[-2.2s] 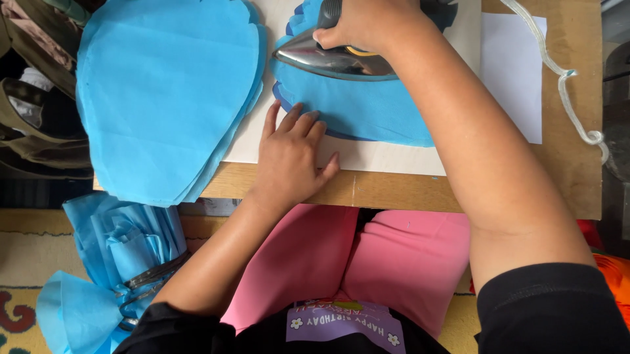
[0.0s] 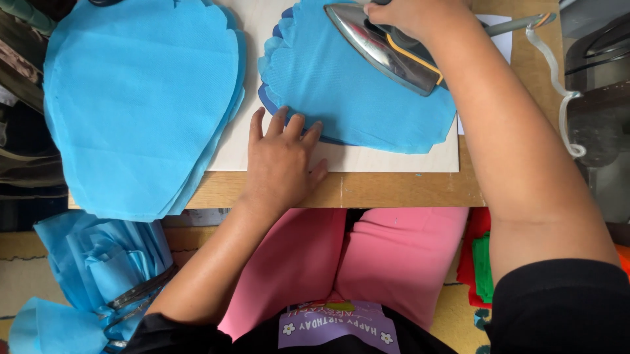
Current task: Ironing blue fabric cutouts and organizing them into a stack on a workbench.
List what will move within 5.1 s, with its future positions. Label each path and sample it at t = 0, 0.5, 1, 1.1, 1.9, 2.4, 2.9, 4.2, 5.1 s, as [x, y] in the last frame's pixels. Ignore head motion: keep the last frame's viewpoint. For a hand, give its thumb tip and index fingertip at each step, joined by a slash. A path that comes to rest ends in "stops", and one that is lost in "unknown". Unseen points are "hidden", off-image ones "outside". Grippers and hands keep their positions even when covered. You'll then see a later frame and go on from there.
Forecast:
grey electric iron: hidden hidden [426, 80] [441, 92] [457, 136] [386, 107] [385, 146] [451, 116] [361, 50]
left hand: [325, 165]/[318, 128] [354, 98]/[322, 48] [355, 102]/[321, 50] [355, 105]/[323, 53] [310, 45]/[314, 17] [297, 29]/[309, 13] [308, 42]/[321, 37] [349, 105]/[331, 22] [334, 90]/[287, 43]

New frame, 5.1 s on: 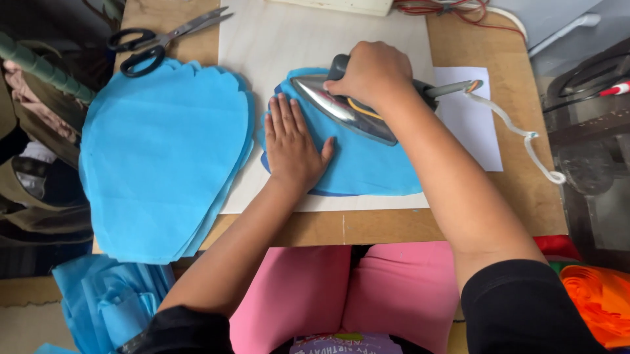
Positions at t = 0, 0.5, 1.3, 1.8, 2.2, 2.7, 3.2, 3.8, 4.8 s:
grey electric iron: [356, 103] [352, 103] [357, 105] [358, 123] [376, 139] [401, 161] [396, 197] [390, 197] [480, 130]
left hand: [335, 137]/[293, 99] [314, 131]/[286, 97] [319, 131]/[290, 99] [321, 133]/[292, 100] [330, 138]/[305, 104] [329, 112]/[332, 86] [341, 125]/[335, 91] [342, 125]/[337, 90] [348, 131]/[329, 83]
right hand: [325, 88]/[359, 81] [341, 104]/[352, 73] [348, 114]/[349, 70] [319, 94]/[356, 90] unknown

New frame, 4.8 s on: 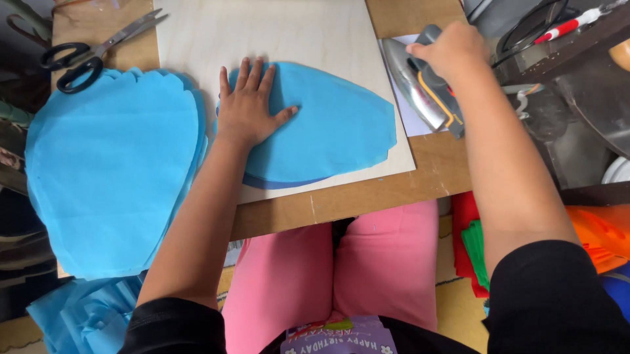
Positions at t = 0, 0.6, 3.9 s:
grey electric iron: [425, 87] [423, 82] [433, 73]
left hand: [296, 107]/[271, 63] [291, 103]/[276, 73] [331, 25]/[333, 32]
right hand: [406, 47]/[443, 49] [416, 66]/[448, 57] [391, 62]/[309, 57]

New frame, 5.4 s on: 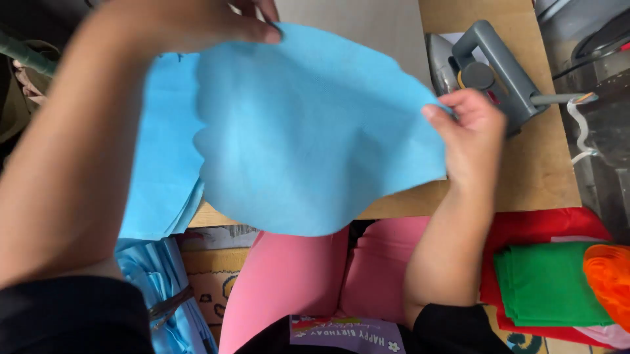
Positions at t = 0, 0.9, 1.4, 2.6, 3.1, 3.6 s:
grey electric iron: [482, 79] [482, 79] [482, 79] [474, 84] [369, 99] [388, 99]
light blue scalloped fabric cutout: [310, 130] [334, 142] [330, 245] [337, 116] [282, 115] [282, 115]
left hand: [278, 39]/[281, 30] [258, 201]/[254, 195] [298, 161]/[297, 158] [344, 142]/[335, 94] [339, 145]/[289, 95] [338, 144]/[287, 94]
right hand: [425, 107]/[439, 101] [391, 140]/[389, 139] [466, 135]/[375, 119] [464, 43]/[506, 37] [336, 74]/[370, 62] [358, 71]/[397, 62]

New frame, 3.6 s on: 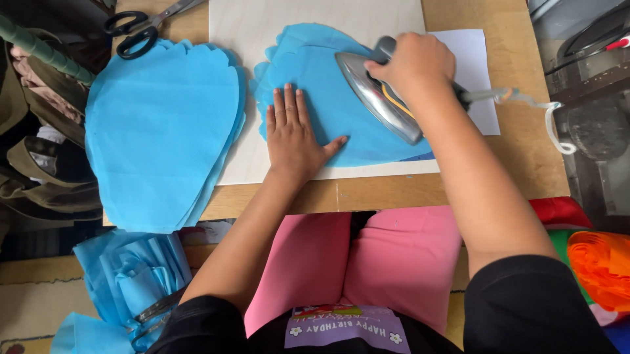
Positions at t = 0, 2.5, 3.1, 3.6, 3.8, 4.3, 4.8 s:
grey electric iron: [392, 94] [323, 156] [351, 116] [330, 90] [335, 83] [343, 75] [400, 94]
right hand: [365, 67]/[402, 58] [293, 159]/[322, 138] [321, 108]/[356, 89] [298, 80]/[329, 61] [334, 95]/[330, 52] [330, 70]/[345, 48] [382, 62]/[409, 45]

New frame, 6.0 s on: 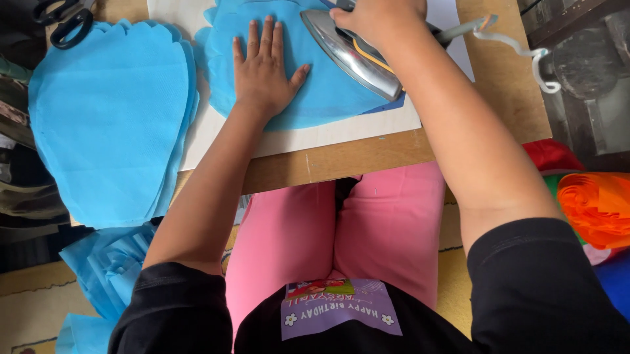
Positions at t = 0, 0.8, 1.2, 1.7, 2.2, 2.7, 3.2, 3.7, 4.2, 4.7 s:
grey electric iron: [359, 51] [343, 80] [291, 93] [358, 85] [437, 28] [447, 19] stops
light blue scalloped fabric cutout: [310, 74] [310, 74] [310, 74] [310, 74] [310, 74] [295, 59] [286, 50] [278, 52] [264, 45] [212, 0]
left hand: [310, 65]/[279, 22] [265, 10]/[267, 25] [269, 26]/[264, 40] [263, 30]/[268, 22] [254, 47]/[269, 29] [312, 136]/[320, 97] [304, 119]/[306, 90] [293, 97]/[303, 82] [256, 61]/[252, 58] outside
right hand: [330, 11]/[363, 2] [307, 73]/[339, 52] [256, 90]/[291, 67] [325, 68]/[361, 53] outside [377, 56]/[392, 45] [369, 51]/[377, 19] [312, 104]/[312, 57] [346, 82]/[333, 71] [192, 108]/[175, 113]

